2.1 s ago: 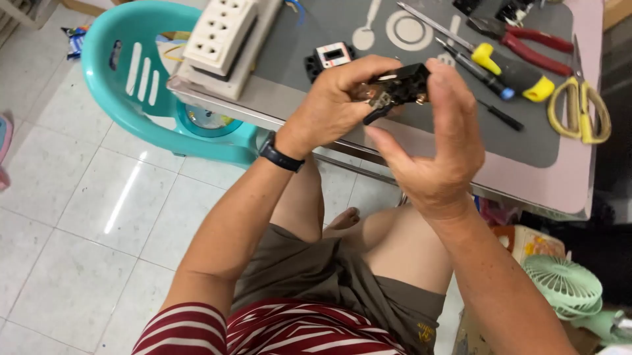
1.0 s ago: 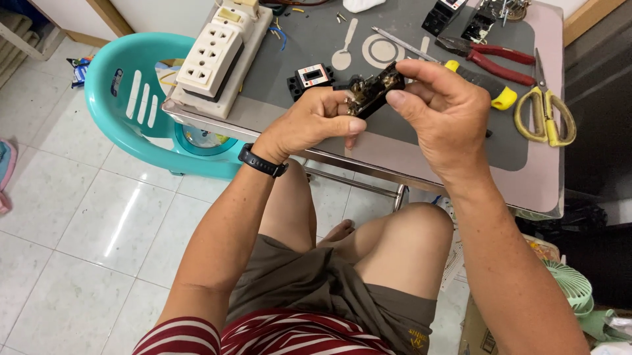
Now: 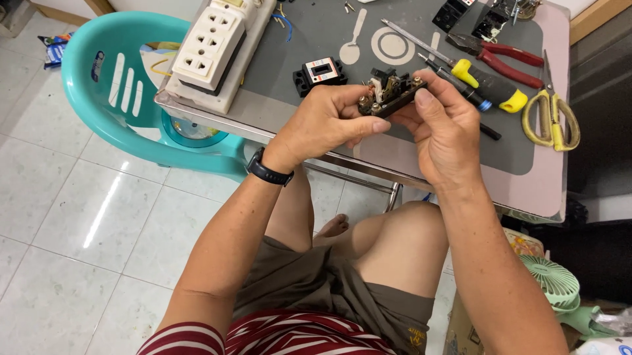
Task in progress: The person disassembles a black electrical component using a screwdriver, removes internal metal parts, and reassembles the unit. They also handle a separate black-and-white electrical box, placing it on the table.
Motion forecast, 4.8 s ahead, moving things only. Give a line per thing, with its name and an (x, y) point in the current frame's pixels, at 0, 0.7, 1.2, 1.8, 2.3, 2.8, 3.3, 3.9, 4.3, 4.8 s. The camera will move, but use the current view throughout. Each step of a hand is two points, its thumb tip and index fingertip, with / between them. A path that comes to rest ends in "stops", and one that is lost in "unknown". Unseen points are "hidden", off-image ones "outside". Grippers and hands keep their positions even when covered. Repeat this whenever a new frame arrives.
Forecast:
black circuit breaker base: (393, 99) (398, 98) (396, 103) (384, 112) (388, 113) (393, 134) (396, 135) (393, 136) (397, 133) (399, 134)
metal switch mechanism with black lever: (384, 83) (389, 87) (386, 96) (382, 110) (385, 110) (393, 129) (391, 125) (390, 125) (393, 125) (396, 125)
brass contact strip: (393, 103) (394, 106) (390, 111) (383, 120) (383, 122) (391, 141) (388, 140) (388, 139) (392, 139) (393, 139)
left hand: (384, 129)/(387, 100) (377, 125)/(382, 79) (375, 125)/(382, 77) (374, 130)/(386, 94) (370, 129)/(393, 97) (381, 146)/(398, 122) (375, 138)/(380, 129) (380, 128)/(375, 132) (383, 129)/(379, 129) (376, 142)/(381, 135)
right hand: (420, 95)/(417, 76) (423, 106)/(434, 80) (416, 117)/(433, 88) (412, 120)/(413, 108) (458, 137)/(469, 128) (407, 152)/(414, 118) (405, 149)/(416, 131) (402, 149)/(413, 133) (405, 149)/(418, 139) (456, 137)/(472, 117)

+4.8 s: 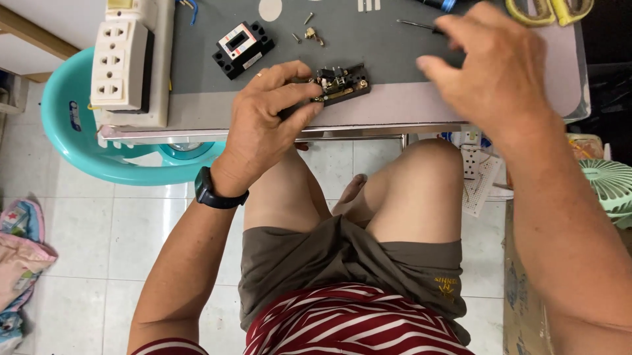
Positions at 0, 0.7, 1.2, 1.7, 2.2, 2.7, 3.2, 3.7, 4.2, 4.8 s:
black circuit breaker base: (341, 86) (336, 91) (347, 56) (319, 33) (324, 32) (324, 31) (323, 33) (320, 32) (327, 34) (330, 36)
small black screwdriver: (433, 28) (433, 28) (447, 46) (366, 54) (368, 64) (359, 54) (368, 54) (356, 53) (369, 54) (379, 59)
metal switch mechanism with black lever: (333, 77) (334, 82) (328, 53) hidden hidden hidden hidden hidden (306, 27) (306, 27)
left hand: (318, 104)/(320, 95) (333, 111)/(330, 44) (336, 75)/(331, 22) (291, 30)/(316, 15) (302, 35)/(309, 13) (301, 36)/(310, 17) (301, 37)/(308, 18) (297, 36)/(305, 20) (305, 38)/(310, 18) (309, 38)/(309, 17)
right hand: (424, 60)/(436, 28) (352, 80)/(342, 69) (436, 51)/(443, 42) (376, 50)/(371, 59) (362, 52)/(360, 64) (360, 49)/(347, 40) (353, 36)/(357, 36) (354, 58)/(353, 14) (364, 55)/(370, 10) (374, 45)/(374, 19)

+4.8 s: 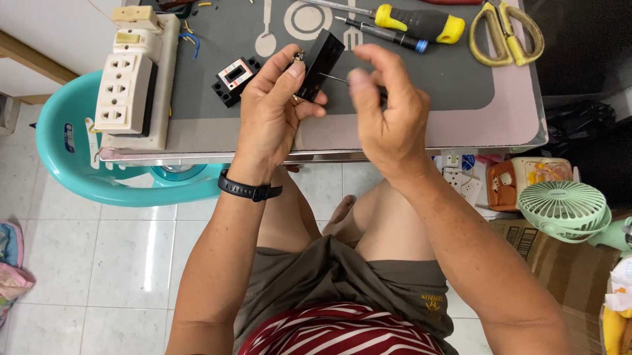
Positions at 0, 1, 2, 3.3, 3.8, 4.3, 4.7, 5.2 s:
black circuit breaker base: (320, 66) (329, 69) (342, 115) (343, 119) (341, 120) (341, 118) (347, 120) (347, 120)
small black screwdriver: (361, 87) (399, 84) (403, 76) stops
metal switch mechanism with black lever: (298, 58) (323, 62) (338, 106) (338, 104) (336, 101) (322, 83) (317, 52) (310, 45)
left hand: (301, 67)/(301, 49) (326, 81)/(327, 40) (333, 112)/(337, 94) (337, 106)/(346, 91) (331, 101)/(339, 91) (319, 81)/(322, 66) (312, 57)/(318, 52) (302, 44)/(279, 40)
right hand: (357, 75)/(357, 54) (409, 89)/(395, 81) (360, 120)/(361, 96) (358, 118)/(357, 103) (359, 119)/(356, 105) (359, 118)/(358, 104) (367, 122)/(364, 98) (366, 123)/(365, 100)

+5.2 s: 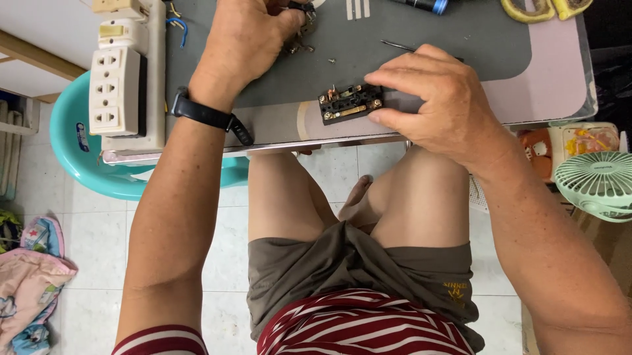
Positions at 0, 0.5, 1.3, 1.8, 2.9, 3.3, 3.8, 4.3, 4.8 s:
metal switch mechanism with black lever: (304, 18) (304, 1) (329, 17) (329, 17) (329, 17) (329, 17) (329, 17) (332, 20) (333, 14)
brass contact strip: (347, 111) (345, 112) (345, 112) (346, 110) (291, 99) stops
left hand: (296, 17)/(269, 15) (295, 10)/(277, 11) (293, 87)/(307, 86) (326, 111)/(317, 123) (270, 101)/(270, 103) (271, 103)/(272, 97) (266, 109)/(266, 84) (321, 25)/(308, 1) (331, 30)/(336, 12)
right hand: (373, 105)/(370, 79) (385, 95)/(387, 77) (436, 174)/(442, 170) (373, 110)/(370, 76) (371, 111)/(374, 85) (373, 111)/(377, 88) (385, 110)/(378, 84) stops

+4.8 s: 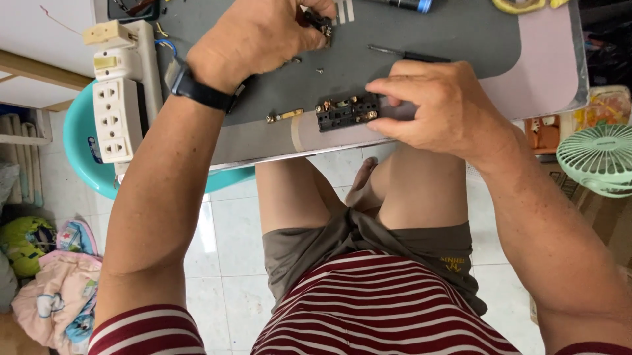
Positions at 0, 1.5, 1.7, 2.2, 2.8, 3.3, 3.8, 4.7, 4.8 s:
metal switch mechanism with black lever: (320, 25) (343, 111) (343, 111) (346, 112) (347, 115) (350, 110) (347, 115) stops
left hand: (320, 39)/(323, 22) (335, 114)/(340, 99) (335, 114)/(342, 100) (338, 119)/(346, 99) (338, 116)/(353, 96) (338, 115)/(348, 102) (340, 116)/(346, 105) (345, 120)/(355, 107) (345, 118)/(356, 104)
right hand: (375, 115)/(373, 92) (352, 113)/(351, 91) (353, 114)/(351, 99) (356, 114)/(358, 105) (360, 115)/(368, 112) (358, 112)/(356, 103) (360, 116)/(351, 98) (358, 117)/(353, 109) (361, 118)/(354, 109)

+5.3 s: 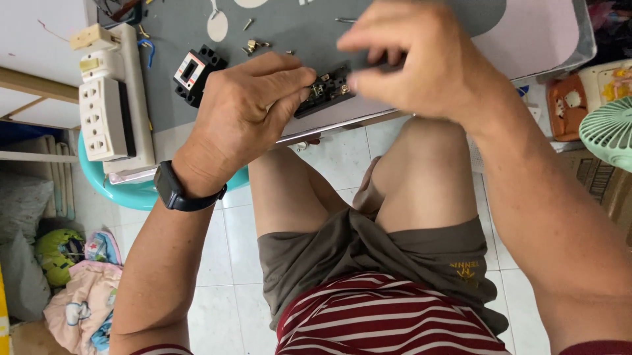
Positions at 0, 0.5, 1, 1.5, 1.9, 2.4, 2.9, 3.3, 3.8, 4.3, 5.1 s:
black circuit breaker base: (323, 95) (328, 95) (329, 92) (330, 90) (333, 88) (330, 90) (326, 87) (326, 83) (200, 49) (218, 62) (234, 56)
metal switch mechanism with black lever: (317, 90) (323, 91) (322, 88) (323, 86) (327, 84) (320, 89) (316, 84) (313, 80) (171, 58) (195, 69) hidden
left hand: (306, 89)/(313, 73) (311, 91)/(315, 79) (307, 94)/(316, 79) (318, 120)/(318, 78) (322, 108)/(318, 81) (319, 105)/(320, 75) (315, 105)/(318, 65) (315, 106)/(315, 57) (199, 83)/(165, 42) (199, 90)/(209, 55) (219, 83)/(231, 57)
right hand: (356, 77)/(340, 50) (350, 89)/(346, 78) (351, 84)/(346, 78) (355, 84)/(351, 78) (357, 76)/(364, 88) (357, 77)/(355, 75) (352, 79)/(345, 63) (370, 46)/(363, 32) (360, 2)/outside (289, 48)/(293, 55) (290, 60)/(292, 60)

